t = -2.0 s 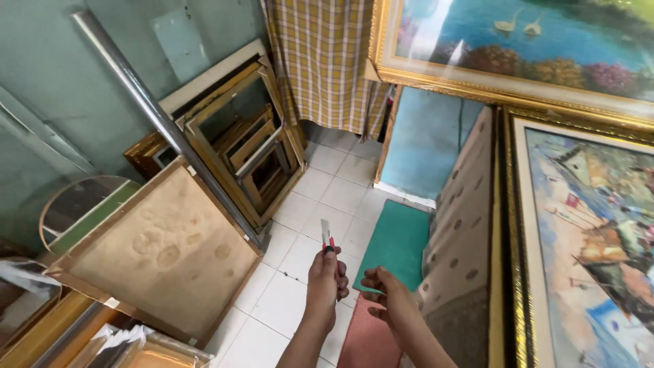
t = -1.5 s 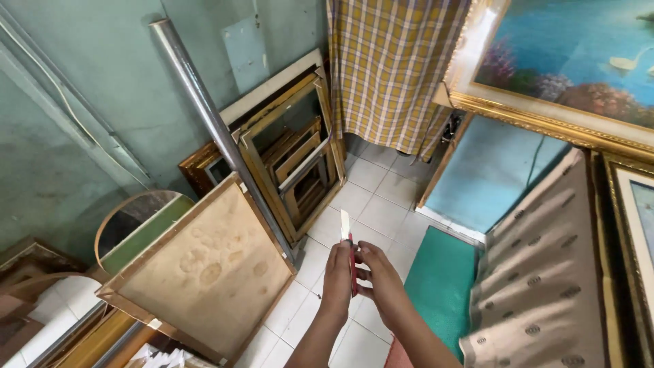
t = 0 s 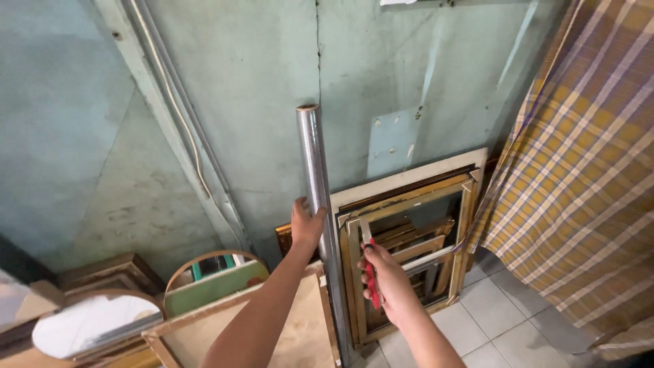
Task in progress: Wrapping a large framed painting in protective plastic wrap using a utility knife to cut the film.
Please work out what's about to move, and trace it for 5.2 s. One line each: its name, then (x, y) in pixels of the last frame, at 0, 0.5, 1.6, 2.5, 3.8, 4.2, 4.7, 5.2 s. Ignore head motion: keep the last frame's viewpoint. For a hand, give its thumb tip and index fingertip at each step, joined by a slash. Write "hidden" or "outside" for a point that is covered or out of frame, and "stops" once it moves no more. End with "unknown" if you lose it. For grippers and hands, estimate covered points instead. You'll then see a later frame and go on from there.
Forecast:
red utility knife: (370, 264) (367, 210) outside hidden hidden hidden hidden hidden
roll of clear plastic wrap: (322, 225) (324, 212) outside hidden hidden hidden hidden hidden
left hand: (324, 206)/(305, 198) (331, 173)/(314, 172) outside unknown
right hand: (365, 252)/(359, 247) (365, 198)/(362, 199) outside unknown

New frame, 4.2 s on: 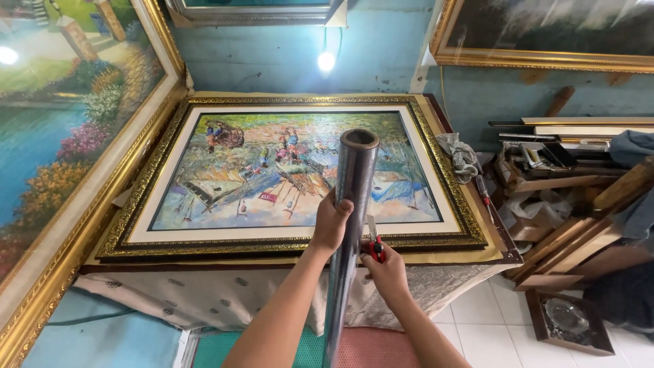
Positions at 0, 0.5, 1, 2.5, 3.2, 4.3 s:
red utility knife: (376, 250) (377, 254) (375, 263) (398, 223) (390, 253) (388, 304)
roll of clear plastic wrap: (345, 240) (348, 243) (349, 241) (354, 235) (345, 255) (361, 259)
left hand: (350, 207)/(363, 195) (351, 204)/(361, 193) (354, 203)/(363, 197) (357, 207)/(362, 193) (366, 230)/(347, 225) (384, 269)/(365, 259)
right hand: (363, 256)/(359, 245) (358, 257)/(361, 247) (361, 268)/(354, 263) (374, 226)/(373, 228) (370, 253)/(372, 254) (373, 299)/(373, 306)

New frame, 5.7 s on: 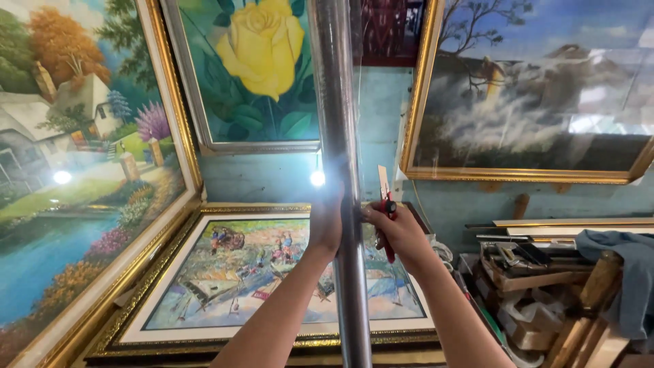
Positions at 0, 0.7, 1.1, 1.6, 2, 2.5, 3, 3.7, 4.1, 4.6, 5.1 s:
red utility knife: (387, 212) (369, 207) (368, 213) (369, 220) (384, 186) (370, 115) (351, 83) (330, 126) (326, 128) (357, 129) (407, 90)
roll of clear plastic wrap: (342, 184) (329, 150) (322, 149) (327, 161) (342, 153) (326, 130) (303, 116) (284, 117) (275, 120) (305, 116) (334, 60)
left hand: (347, 181)/(342, 187) (330, 161)/(331, 179) (323, 142)/(323, 165) (324, 128)/(322, 143) (355, 134)/(327, 132) (337, 65)/(319, 76) (312, 34)/(312, 44) (294, 74)/(280, 82) (263, 66)/(257, 84) (324, 94)/(294, 95) (349, 70)/(333, 92)
right hand: (363, 210)/(363, 216) (344, 208)/(342, 208) (346, 211)/(342, 217) (346, 217)/(344, 216) (361, 180)/(364, 181) (340, 114)/(342, 114) (320, 79)/(325, 84) (302, 124)/(305, 126) (301, 127)/(302, 133) (332, 129)/(334, 129) (390, 76)/(377, 74)

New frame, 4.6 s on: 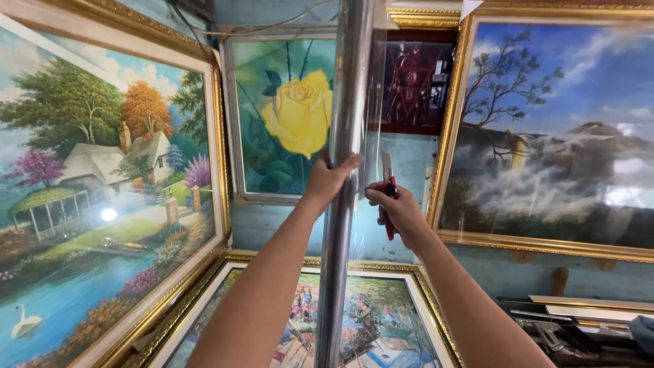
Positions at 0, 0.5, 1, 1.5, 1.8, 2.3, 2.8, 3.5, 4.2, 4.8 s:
red utility knife: (389, 193) (437, 162) (441, 82) (440, 19) outside (462, 13) (390, 148) (375, 210) (395, 232) (401, 151)
roll of clear plastic wrap: (342, 179) (373, 135) (399, 76) (364, 42) (358, 34) (357, 64) (343, 117) (335, 178) (332, 188) (362, 127)
left hand: (361, 162)/(333, 160) (387, 145)/(369, 159) (404, 80)/(379, 87) (368, 31)/(353, 47) (364, 33)/(350, 48) (371, 88)/(348, 88) (352, 109)/(332, 118) (339, 167)/(335, 179) (348, 176)/(325, 181) (378, 136)/(351, 122)
right hand: (366, 192)/(368, 191) (422, 150)/(409, 147) (418, 75)/(417, 76) (408, 15)/(412, 23) outside (432, 11)/(442, 20) (365, 144)/(368, 142) (357, 204)/(352, 208) (374, 228)/(374, 228) (376, 140)/(377, 138)

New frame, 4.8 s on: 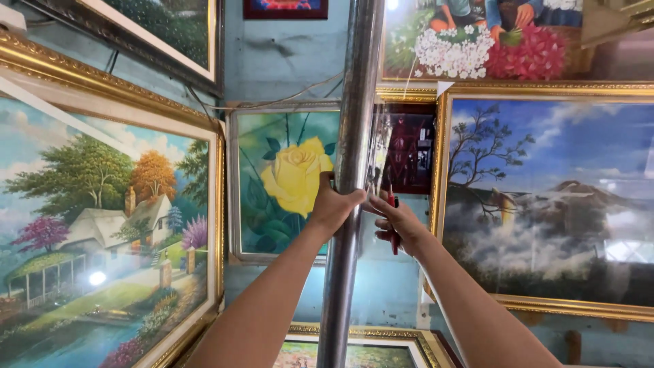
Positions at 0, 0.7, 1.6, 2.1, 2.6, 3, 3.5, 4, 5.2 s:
red utility knife: (392, 209) (425, 187) (423, 142) (442, 52) outside outside outside (451, 27) (416, 163)
roll of clear plastic wrap: (350, 184) (322, 163) (366, 117) (337, 80) (345, 70) (370, 69) (386, 54) (357, 89) (311, 177)
left hand: (367, 193)/(340, 179) (340, 173)/(312, 176) (373, 165)/(345, 166) (351, 75)/(339, 100) (344, 71)/(344, 94) (364, 75)/(364, 87) (361, 82)/(404, 118) (369, 107)/(350, 110) (327, 175)/(295, 176)
right hand: (366, 198)/(367, 195) (397, 186)/(399, 185) (408, 116)/(399, 117) (411, 48)/(416, 41) outside outside outside (413, 16)/(425, 11) (395, 158)/(399, 157)

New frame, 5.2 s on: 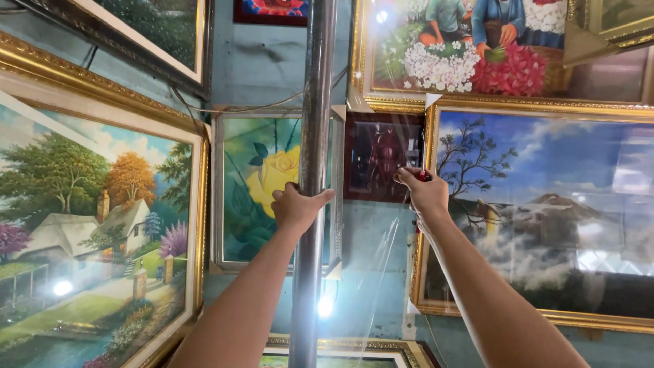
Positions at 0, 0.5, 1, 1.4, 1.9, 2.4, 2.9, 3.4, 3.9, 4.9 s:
red utility knife: (421, 178) (437, 192) (458, 201) (478, 205) (477, 198) (448, 196) (465, 197) (479, 205) (499, 207) hidden
roll of clear plastic wrap: (312, 189) (300, 191) (302, 192) (309, 199) (303, 204) (277, 208) (259, 201) (273, 200) (260, 186) hidden
left hand: (330, 188)/(293, 188) (326, 189)/(287, 191) (330, 201)/(295, 202) (330, 205)/(298, 203) (327, 194)/(296, 179) (295, 211)/(267, 208) (286, 192)/(245, 201) (284, 186)/(266, 195) (276, 200)/(244, 207) unknown
right hand: (400, 171)/(403, 171) (410, 190)/(416, 190) (436, 197)/(440, 197) (452, 204)/(456, 203) (454, 194)/(457, 191) (424, 194)/(433, 194) (438, 192)/(444, 192) (456, 199)/(459, 198) (473, 200)/(479, 201) unknown

